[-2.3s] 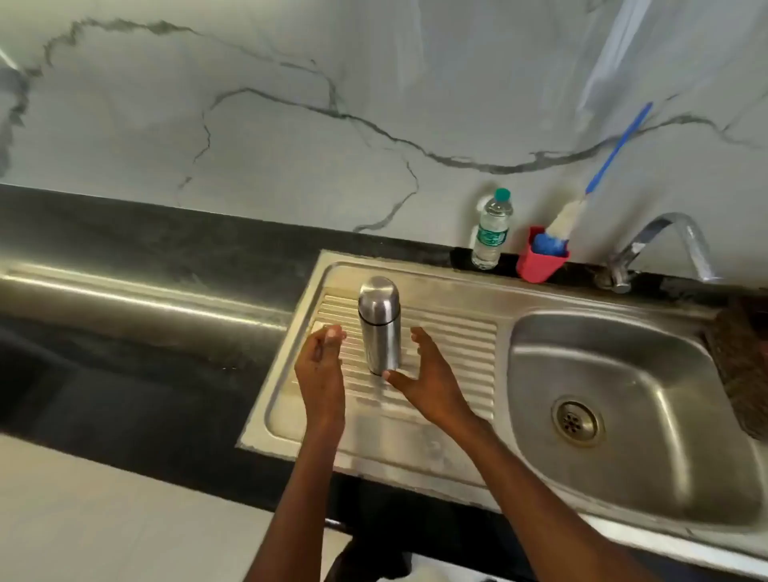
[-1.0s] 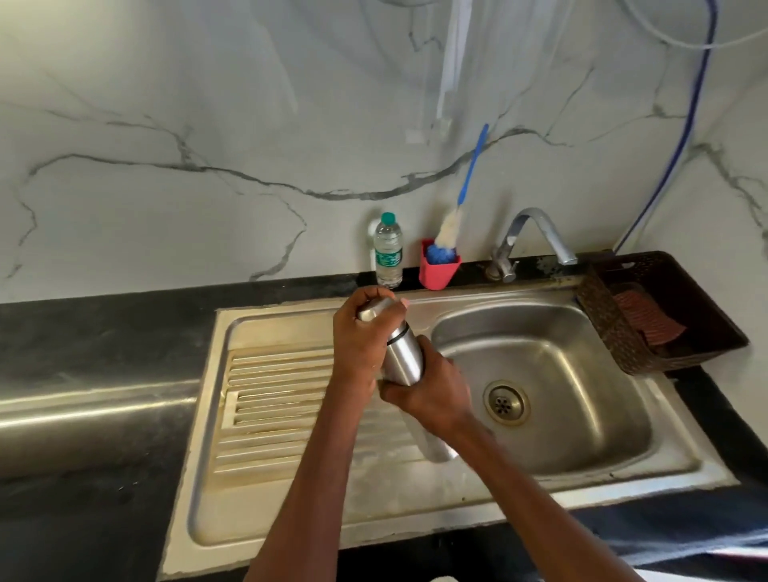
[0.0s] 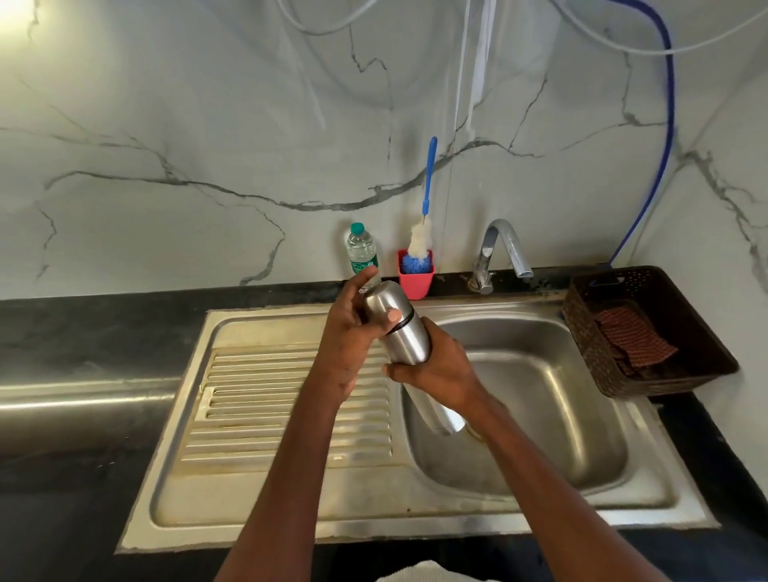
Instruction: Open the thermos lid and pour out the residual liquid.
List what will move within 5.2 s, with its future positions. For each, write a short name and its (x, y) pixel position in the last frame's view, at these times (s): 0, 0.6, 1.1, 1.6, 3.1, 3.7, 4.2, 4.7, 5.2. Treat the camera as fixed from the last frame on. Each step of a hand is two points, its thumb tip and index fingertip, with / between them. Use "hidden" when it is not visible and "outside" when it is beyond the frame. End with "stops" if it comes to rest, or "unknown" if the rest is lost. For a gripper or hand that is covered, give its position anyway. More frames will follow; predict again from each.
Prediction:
steel thermos body: (421, 372) (391, 388) (364, 411) (386, 403) (441, 377) (423, 380) (405, 396) (406, 401) (474, 375)
steel cup lid with black lining: (386, 304) (295, 379) (287, 403) (287, 412) stops
black thermos stopper: hidden (349, 333) (325, 355) (351, 342) (415, 303) (345, 316) (328, 392) (341, 405) (340, 406)
left hand: (401, 316)/(379, 276) (321, 371)/(289, 369) (314, 414)/(285, 390) (311, 383)/(288, 365) (432, 315)/(420, 283) (355, 295)/(348, 297) (353, 395)/(334, 387) (355, 417)/(340, 400) (350, 383)/(343, 363)
right hand: (386, 371)/(405, 334) (351, 398)/(371, 359) (323, 421)/(343, 376) (347, 410)/(366, 367) (404, 371)/(423, 336) (394, 401)/(405, 355) (371, 412)/(387, 369) (370, 414)/(388, 375) (445, 384)/(466, 356)

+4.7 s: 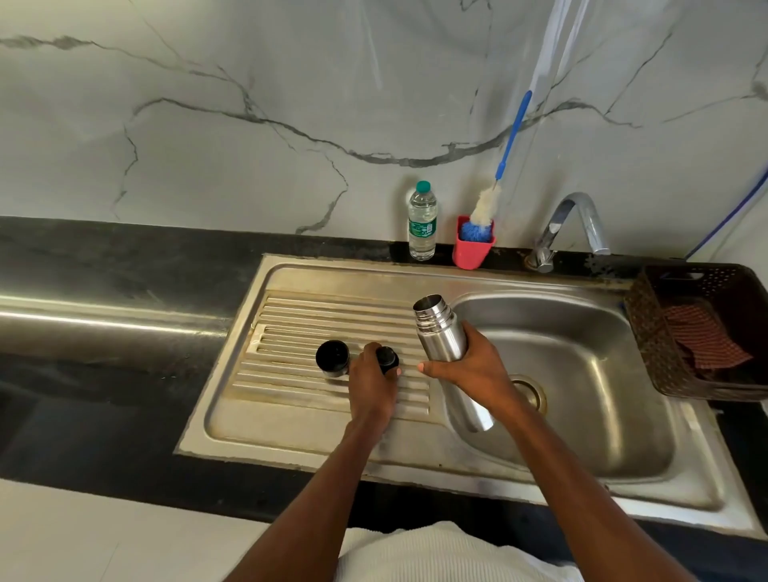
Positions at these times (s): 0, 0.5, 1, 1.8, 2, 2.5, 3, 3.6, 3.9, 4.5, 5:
steel thermos body: (454, 362) (530, 347) (559, 371) (598, 355) (612, 335) (627, 308) (601, 347) (627, 367) (570, 374) (532, 351) (491, 321)
left hand: (397, 372)/(385, 354) (400, 337)/(396, 317) (441, 350)/(435, 311) (435, 358)/(432, 317) (434, 355)/(432, 317) (433, 350)/(432, 318) (437, 356)/(434, 319) (461, 369)/(448, 342) (477, 365)/(466, 349) (528, 389)/(515, 359) (485, 357)/(470, 337)
right hand: (419, 368)/(440, 334) (497, 351)/(522, 327) (529, 378)/(551, 347) (577, 365)/(570, 338) (578, 346)/(574, 329) (575, 338)/(592, 318) (560, 371)/(566, 349) (594, 376)/(589, 326) (550, 363)/(571, 342) (532, 335)/(540, 327) (496, 316)/(508, 292)

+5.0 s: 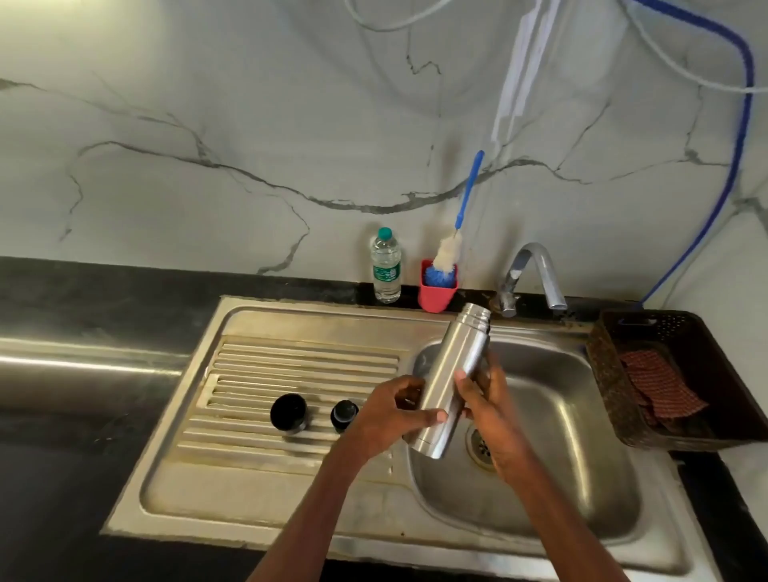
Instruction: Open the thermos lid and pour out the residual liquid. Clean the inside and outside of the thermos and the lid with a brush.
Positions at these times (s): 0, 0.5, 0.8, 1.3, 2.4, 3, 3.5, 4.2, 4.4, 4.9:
steel thermos body: (451, 380) (325, 363) (293, 322) (281, 331) stops
blue and white bottle brush: (456, 232) (456, 232) (456, 232) (456, 232) (456, 232) (456, 232) (456, 232) (483, 222) (500, 220) (519, 291)
left hand: (445, 418)/(432, 393) (300, 328)/(317, 363) (260, 359)/(254, 365) (258, 398)/(258, 380) (258, 401)/(257, 378) (332, 346)/(335, 349) (417, 353)/(403, 330) (431, 297)/(423, 278) (435, 301)/(425, 277) (419, 313)/(423, 294)
right hand: (456, 374)/(470, 346) (334, 380)/(332, 325) (276, 345)/(302, 324) (261, 353)/(291, 330) (264, 368)/(295, 332) (399, 358)/(399, 342) (475, 270)/(456, 250) (485, 216)/(478, 222) (503, 223)/(496, 214) (514, 294)/(515, 281)

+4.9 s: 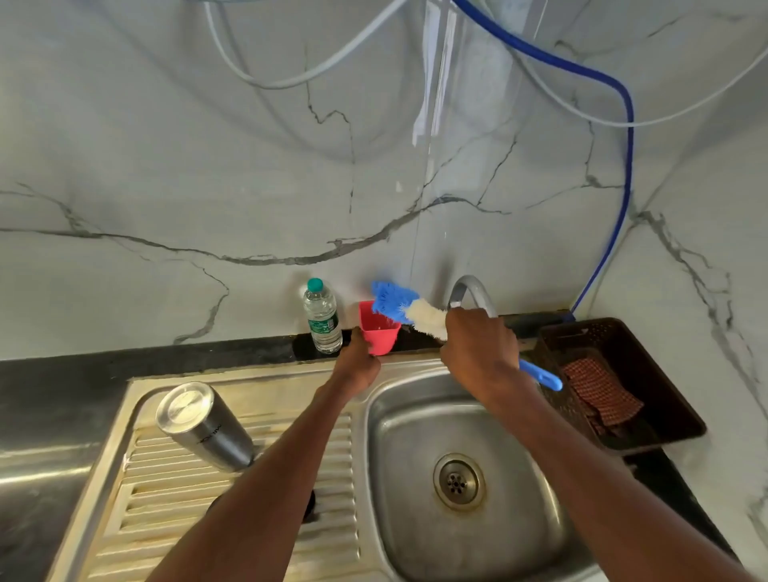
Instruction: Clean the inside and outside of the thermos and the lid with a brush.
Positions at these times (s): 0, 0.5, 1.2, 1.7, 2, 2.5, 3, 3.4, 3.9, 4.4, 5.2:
steel thermos body: (206, 426) (206, 426) (206, 426) (207, 428) (211, 417) (271, 377) (334, 385) (326, 387) (316, 387) (341, 375) (334, 396)
blue and white bottle brush: (462, 334) (449, 351) (437, 470) (441, 474) (458, 475) (486, 497) (517, 486) (523, 479) (502, 470) (437, 462) (406, 441)
left hand: (364, 362)/(366, 339) (366, 364)/(370, 338) (297, 473)/(311, 455) (250, 439)/(166, 434) (243, 421)/(201, 415) (311, 388)/(261, 372) (338, 366)/(321, 375) (330, 366)/(323, 377) (317, 365)/(311, 378) (344, 354)/(335, 358) (327, 373)/(324, 388)
right hand: (458, 339)/(456, 324) (453, 355)/(447, 345) (424, 471)/(435, 452) (429, 472)/(438, 485) (452, 475)/(458, 480) (478, 489)/(488, 497) (510, 479)/(508, 483) (517, 476)/(520, 484) (493, 478)/(477, 441) (423, 455)/(424, 462) (449, 470)/(429, 461)

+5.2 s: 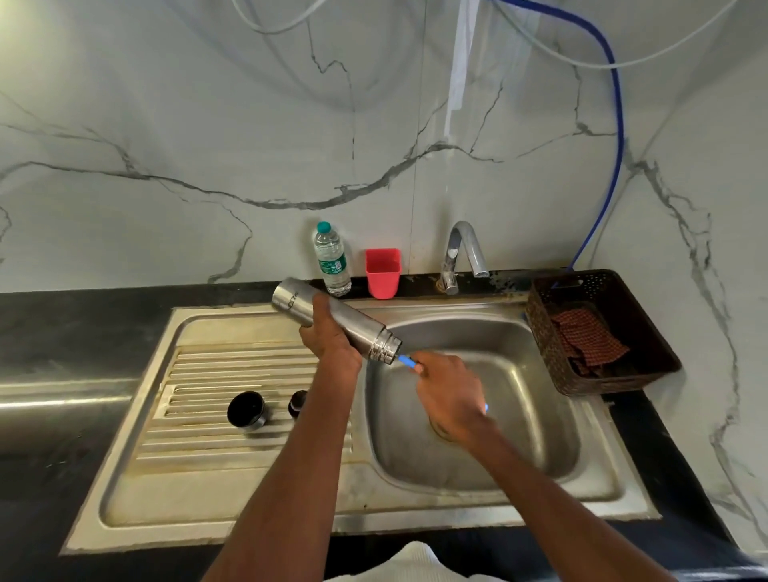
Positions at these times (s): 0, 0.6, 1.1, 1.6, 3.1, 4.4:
steel thermos body: (336, 320) (339, 327) (337, 322) (344, 318) (324, 311) (310, 312)
blue and white bottle brush: (392, 355) (387, 369) (388, 369) (394, 367) (408, 367) (398, 364)
left hand: (328, 296)/(327, 313) (335, 300)/(339, 311) (333, 294)/(341, 302) (341, 290)/(349, 297) (319, 286)/(328, 300) (303, 287)/(316, 300)
right hand: (425, 376)/(409, 371) (423, 387)/(412, 394) (417, 379)/(403, 389) (414, 371)/(404, 385) (417, 361)/(419, 382) (406, 373)/(414, 376)

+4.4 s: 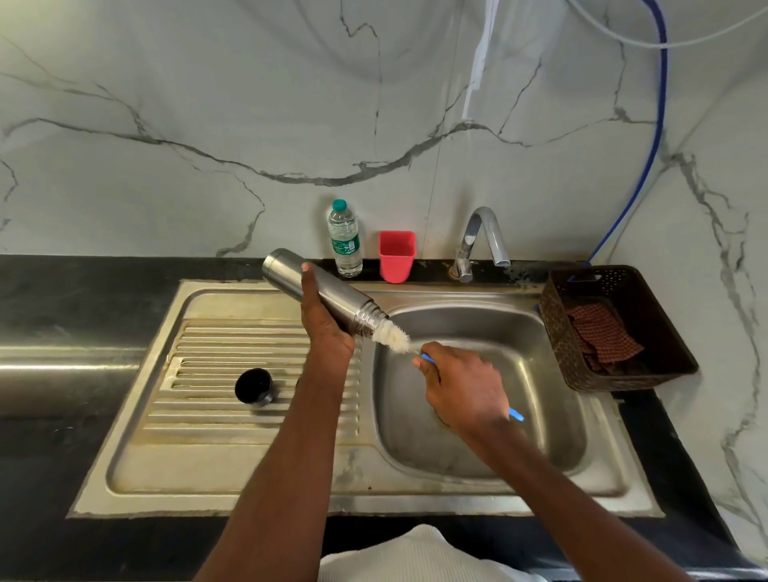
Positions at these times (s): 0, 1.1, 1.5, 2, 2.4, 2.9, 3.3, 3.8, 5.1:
steel thermos body: (324, 293) (303, 296) (315, 291) (351, 291) (345, 292) (343, 301) (338, 295) (336, 293) (324, 293)
blue and white bottle brush: (413, 350) (420, 357) (413, 368) (392, 336) (395, 333) (394, 341) (395, 334) (396, 333) (393, 344)
left hand: (318, 267)/(329, 281) (310, 275)/(317, 289) (319, 275)/(328, 285) (351, 271)/(363, 283) (351, 272)/(361, 284) (349, 280)/(361, 290) (344, 275)/(354, 285) (346, 273)/(348, 287) (330, 267)/(335, 280)
right hand: (421, 361)/(428, 363) (435, 371)/(444, 380) (426, 365)/(428, 390) (410, 349)/(408, 359) (428, 346)/(418, 362) (436, 367)/(421, 370) (429, 363)/(427, 365) (435, 358)/(426, 366) (423, 359)/(420, 377)

